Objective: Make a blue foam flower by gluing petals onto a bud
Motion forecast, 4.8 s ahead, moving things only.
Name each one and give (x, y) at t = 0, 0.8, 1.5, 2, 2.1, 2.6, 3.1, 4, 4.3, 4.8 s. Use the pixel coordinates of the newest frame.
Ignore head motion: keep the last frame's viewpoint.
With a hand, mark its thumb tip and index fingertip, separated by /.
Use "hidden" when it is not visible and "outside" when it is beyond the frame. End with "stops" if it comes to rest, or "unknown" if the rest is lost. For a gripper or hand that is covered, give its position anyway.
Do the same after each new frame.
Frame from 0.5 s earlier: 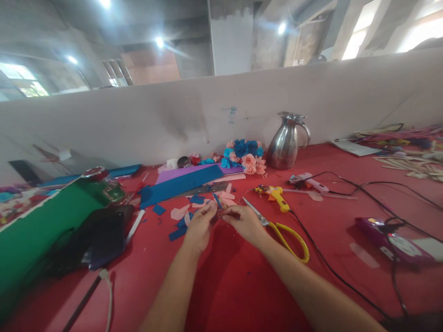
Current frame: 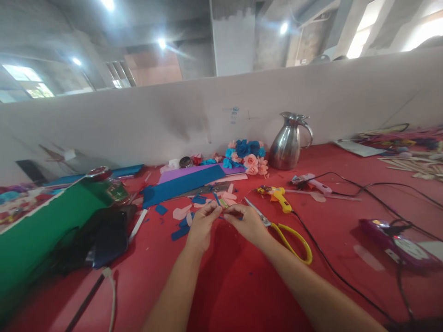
rolled blue foam bud: (217, 199) (181, 205) (208, 199) (205, 204) (206, 203) (206, 203) (207, 205) (211, 209) (216, 209) (216, 208)
yellow hot glue gun: (278, 196) (278, 196) (278, 196) (278, 196) (278, 196) (277, 191) (262, 184) (247, 212) (241, 216) (239, 217)
blue foam petal: hidden (231, 217) (224, 215) (223, 212) (224, 211) (224, 212) (222, 217) (223, 226) stops
left hand: (224, 208)/(223, 209) (191, 197)/(190, 204) (221, 203)/(220, 207) (224, 207)/(217, 210) (225, 207)/(218, 211) (224, 208)/(218, 207) (223, 211)/(217, 212) (223, 221)/(220, 223) (222, 223)/(219, 225) (223, 226)/(219, 226)
right hand: (225, 215)/(221, 215) (237, 216)/(235, 215) (226, 212)/(228, 216) (226, 213)/(227, 216) (227, 212)/(226, 215) (275, 199)/(281, 193) (260, 196)/(260, 195) (245, 220)/(258, 230) (241, 223)/(250, 229) (239, 225)/(252, 232)

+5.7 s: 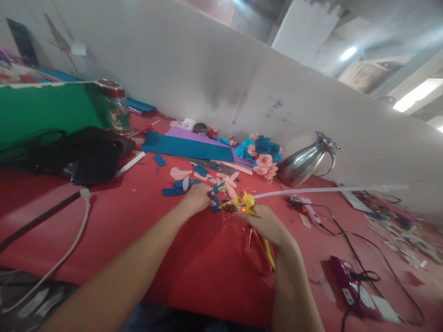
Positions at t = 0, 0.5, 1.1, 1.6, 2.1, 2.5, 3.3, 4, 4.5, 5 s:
rolled blue foam bud: (217, 186) (218, 186) (218, 186) (217, 187) (217, 187) (218, 187) (218, 187) (218, 185) (221, 186) (227, 184)
yellow hot glue gun: (244, 203) (247, 202) (241, 204) (246, 203) (253, 200) (243, 204) (246, 202) (271, 197) (265, 199) (269, 204)
blue foam petal: (215, 204) (216, 204) (216, 202) (215, 202) (216, 204) (216, 204) (215, 205) (218, 202) (222, 202) (227, 197)
left hand: (213, 204)/(211, 201) (214, 204)/(211, 202) (213, 205)/(212, 201) (213, 205)/(212, 201) (213, 205)/(211, 201) (213, 205)/(212, 201) (214, 204)/(212, 201) (216, 201)/(216, 201) (220, 201)/(220, 197) unknown
right hand: (238, 211)/(241, 219) (242, 209)/(249, 220) (237, 211)/(245, 224) (241, 210)/(246, 220) (248, 207)/(255, 219) (237, 211)/(246, 222) (240, 209)/(246, 219) (263, 194)/(263, 205) (261, 195)/(261, 199) (234, 199)/(228, 201)

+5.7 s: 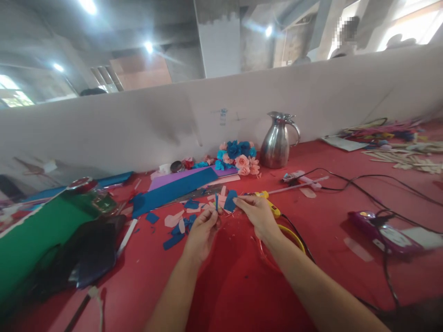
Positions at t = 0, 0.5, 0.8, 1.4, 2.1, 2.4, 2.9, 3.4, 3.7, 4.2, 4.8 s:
blue foam petal: (230, 201) (230, 201) (229, 202) (228, 204) (226, 204) (226, 205) (219, 202) (221, 198) (218, 200) stops
left hand: (220, 211)/(220, 214) (226, 214)/(220, 218) (227, 216)/(222, 220) (228, 216)/(223, 219) (228, 216)/(225, 216) (227, 217)/(224, 217) (222, 214)/(218, 215) (220, 213)/(220, 213) stops
right hand: (233, 199)/(230, 200) (232, 200)/(227, 200) (232, 200)/(226, 201) (230, 202)/(225, 202) (229, 203)/(225, 205) (231, 210)/(225, 207) (222, 221)/(219, 217) (218, 219)/(217, 223) (218, 221)/(216, 223) stops

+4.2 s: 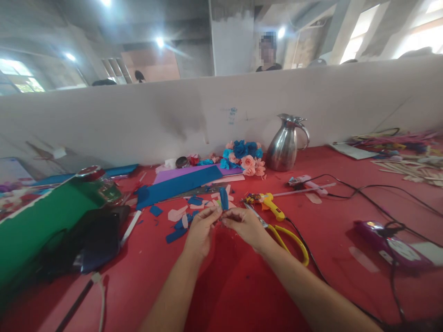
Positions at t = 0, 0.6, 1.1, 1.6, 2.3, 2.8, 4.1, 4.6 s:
left hand: (224, 210)/(222, 212) (224, 209)/(225, 213) (224, 209)/(226, 212) (227, 211)/(230, 212) (229, 212)/(232, 213) (228, 214)/(233, 212) (225, 214)/(228, 211) (227, 214)/(230, 216)
right hand: (222, 221)/(221, 222) (224, 220)/(221, 221) (227, 219)/(224, 221) (230, 209)/(227, 211) stops

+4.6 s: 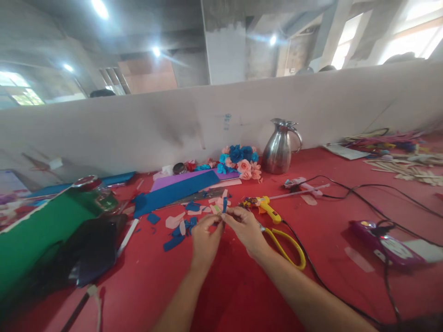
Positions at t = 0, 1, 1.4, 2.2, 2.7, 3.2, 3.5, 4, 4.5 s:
rolled blue foam bud: (225, 206) (216, 214) (214, 213) (211, 209) (214, 208) (213, 207) (208, 204) (214, 207) (202, 204)
left hand: (223, 219)/(227, 222) (224, 222)/(224, 218) (222, 221)/(223, 217) (219, 217)/(220, 215) (219, 217)/(218, 218) (219, 219)/(218, 219) (216, 216)/(214, 217) (220, 218)/(220, 222) (208, 212)/(209, 217)
right hand: (224, 214)/(222, 217) (226, 220)/(221, 223) (223, 221)/(219, 224) (221, 222)/(214, 225) (220, 224)/(215, 227) (219, 224)/(216, 230) (219, 226)/(214, 229) stops

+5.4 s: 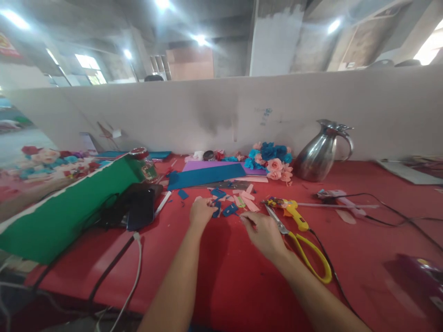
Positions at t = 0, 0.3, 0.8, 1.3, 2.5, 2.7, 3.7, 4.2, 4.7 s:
rolled blue foam bud: (214, 200) (208, 191) (212, 199) (210, 191) (222, 196) (220, 195) (205, 190) (204, 190) (227, 198)
blue foam petal: hidden (207, 214) (208, 215) (209, 217) (244, 205) (245, 205) (241, 210) (242, 211) (241, 215)
left hand: (217, 208)/(214, 208) (217, 197)/(216, 201) (219, 205)/(216, 202) (225, 201)/(220, 202) (244, 207)/(239, 206) (242, 205)/(238, 205) (207, 197)/(208, 193) (201, 195)/(198, 189) (238, 207)/(236, 208)

